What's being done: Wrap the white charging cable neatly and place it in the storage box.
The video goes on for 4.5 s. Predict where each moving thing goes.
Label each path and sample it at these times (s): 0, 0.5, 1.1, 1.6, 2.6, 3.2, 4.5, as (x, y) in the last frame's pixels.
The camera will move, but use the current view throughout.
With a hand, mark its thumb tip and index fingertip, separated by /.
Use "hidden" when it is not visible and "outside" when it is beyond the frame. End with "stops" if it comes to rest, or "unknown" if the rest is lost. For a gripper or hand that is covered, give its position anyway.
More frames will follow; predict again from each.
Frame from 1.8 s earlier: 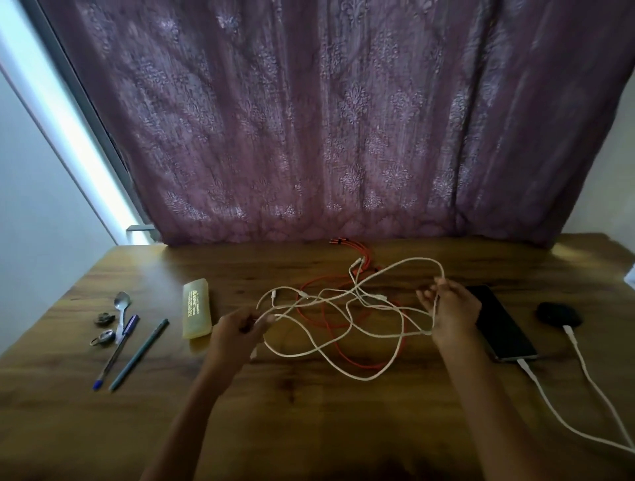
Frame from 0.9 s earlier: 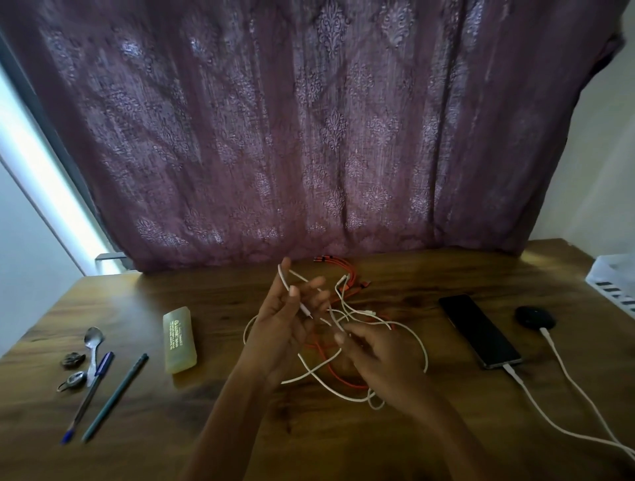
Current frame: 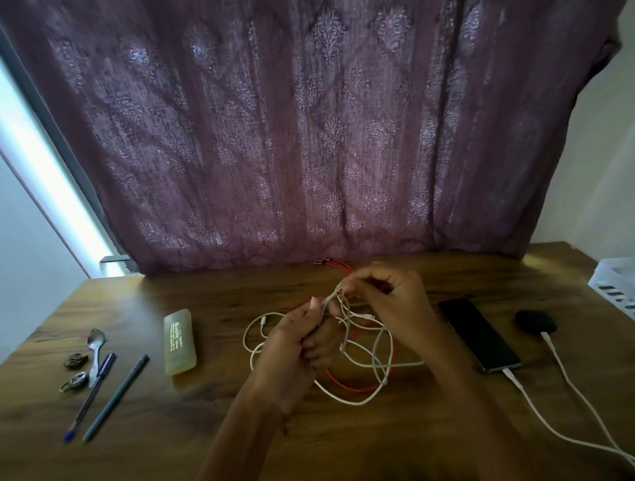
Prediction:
white charging cable: (347, 322) (316, 316) (346, 326) (331, 308) (340, 335) (307, 309) (343, 336)
left hand: (322, 296)/(343, 315) (287, 276)/(303, 257) (337, 328)/(361, 333) (306, 287)/(328, 295) (326, 306)/(349, 332) (288, 289)/(314, 285) (324, 303)/(339, 334)
right hand: (343, 283)/(339, 284) (335, 346)/(326, 355) (341, 317)/(345, 310) (344, 310)/(334, 323) (330, 301)/(336, 303) (324, 336)/(312, 308) (335, 315)/(322, 311)

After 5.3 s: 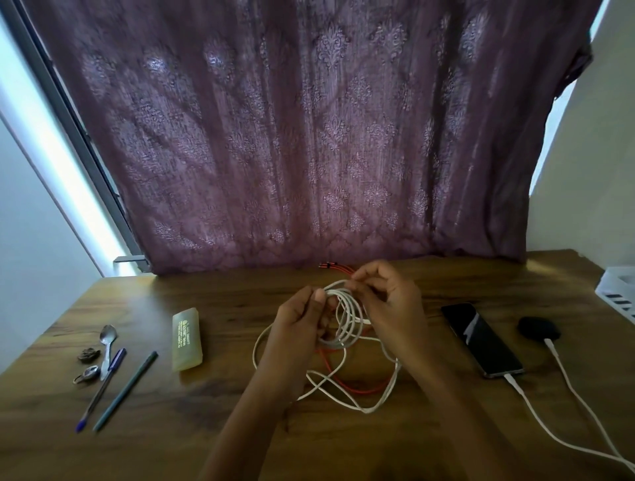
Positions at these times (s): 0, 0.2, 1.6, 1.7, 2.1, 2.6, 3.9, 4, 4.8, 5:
white charging cable: (343, 315) (342, 318) (326, 303) (328, 304) (326, 310) (332, 309) (313, 308) (312, 313) (331, 321) (332, 321)
left hand: (322, 288)/(337, 308) (320, 289)/(338, 307) (306, 288)/(315, 305) (309, 289)/(316, 308) (309, 296)/(317, 310) (314, 292)/(328, 310) (289, 297)/(304, 308) (290, 299)/(305, 310) (317, 310)/(321, 320) (332, 309)/(322, 328)
right hand: (346, 284)/(345, 283) (347, 293)/(343, 290) (332, 303)/(340, 298) (333, 305)/(340, 294) (337, 310)/(322, 299) (338, 308)/(352, 306) (324, 313)/(314, 324) (338, 303)/(328, 316) (359, 298)/(348, 314) (358, 294)/(343, 313)

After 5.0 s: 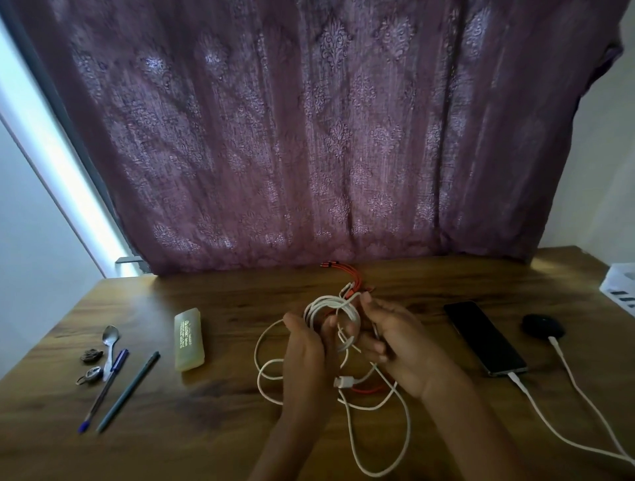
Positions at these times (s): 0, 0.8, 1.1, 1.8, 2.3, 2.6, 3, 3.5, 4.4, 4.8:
white charging cable: (333, 321) (356, 329) (347, 323) (347, 323) (333, 317) (331, 314) (339, 319) (331, 314) (342, 337) (351, 337)
left hand: (333, 309)/(324, 328) (345, 311)/(359, 300) (333, 296)/(345, 287) (327, 306)/(330, 290) (318, 301)/(321, 288) (316, 301)/(313, 283) (320, 309)/(321, 287) (312, 299)/(315, 284) (327, 313)/(341, 317) (332, 309)/(343, 309)
right hand: (360, 294)/(344, 313) (364, 295)/(352, 294) (353, 317)/(345, 309) (352, 333)/(355, 303) (343, 322)/(360, 310) (340, 324)/(326, 322) (355, 306)/(358, 328) (353, 313)/(344, 318) (360, 315)/(353, 312) (361, 315)/(354, 315)

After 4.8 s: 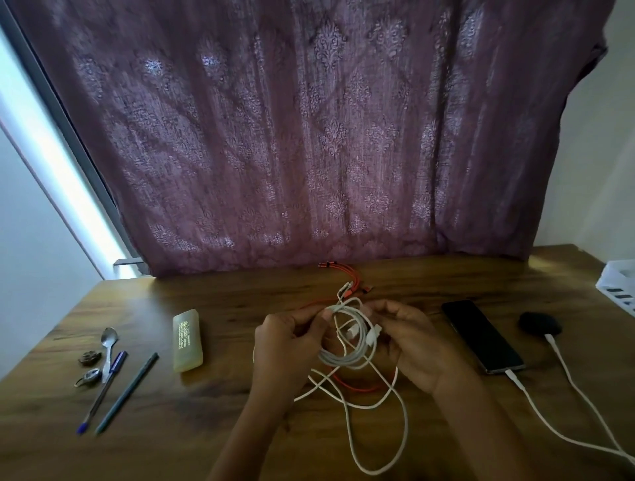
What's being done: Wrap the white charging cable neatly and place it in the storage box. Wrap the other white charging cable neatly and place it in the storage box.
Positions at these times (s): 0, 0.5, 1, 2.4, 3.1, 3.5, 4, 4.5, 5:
white charging cable: (347, 335) (339, 321) (326, 315) (384, 313) outside outside outside outside hidden
left hand: (328, 308)/(339, 308) (316, 300)/(322, 314) (304, 298)/(314, 299) (371, 309)/(386, 299) outside outside outside outside (572, 319)/(551, 289)
right hand: (357, 314)/(351, 314) (354, 301)/(339, 315) (333, 332)/(328, 325) (418, 318)/(420, 317) outside outside outside outside (627, 299)/(619, 295)

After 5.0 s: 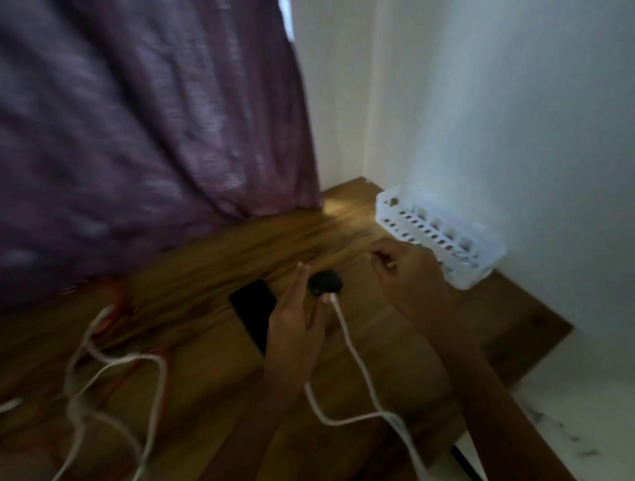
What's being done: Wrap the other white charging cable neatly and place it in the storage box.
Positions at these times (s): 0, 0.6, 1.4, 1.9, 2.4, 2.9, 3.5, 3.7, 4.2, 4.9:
left hand: (317, 298)/(298, 265) outside outside outside outside outside outside outside outside outside
right hand: (363, 255)/(360, 249) outside outside outside outside outside (58, 390)/(77, 359) outside outside outside

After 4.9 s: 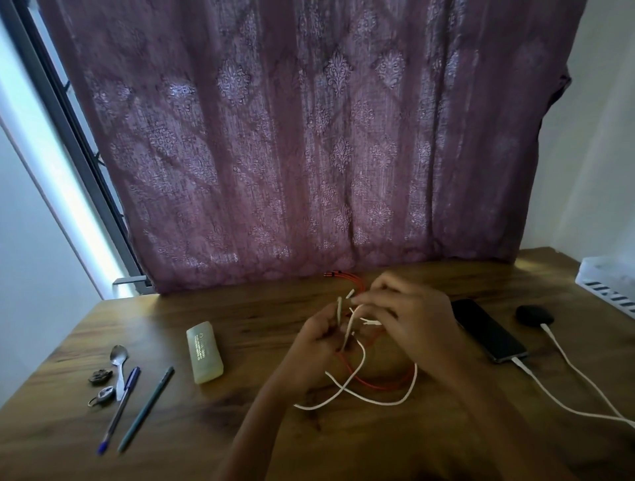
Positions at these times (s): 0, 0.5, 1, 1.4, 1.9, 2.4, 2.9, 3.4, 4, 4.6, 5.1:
off-white charging cable: (345, 319) (343, 314) (323, 323) (319, 317) (346, 319) (307, 306) (342, 324) (349, 332) (339, 322) (344, 318) (337, 312)
left hand: (352, 325)/(364, 314) (328, 302)/(365, 300) (304, 289)/(313, 270) (326, 325)/(342, 313) (326, 292)/(357, 312) (289, 280)/(306, 264) (338, 314)/(344, 334) (324, 295)/(347, 324) (312, 289)/(331, 317) (323, 292)/(353, 304) (320, 291)/(348, 304)
right hand: (355, 309)/(350, 305) (360, 284)/(351, 277) (324, 359)/(319, 319) (336, 342)/(330, 335) (355, 279)/(347, 270) (337, 339)/(316, 313) (350, 321)/(338, 317) (356, 308)/(345, 310) (341, 318)/(338, 325) (355, 320)/(338, 314) (344, 313)/(337, 315)

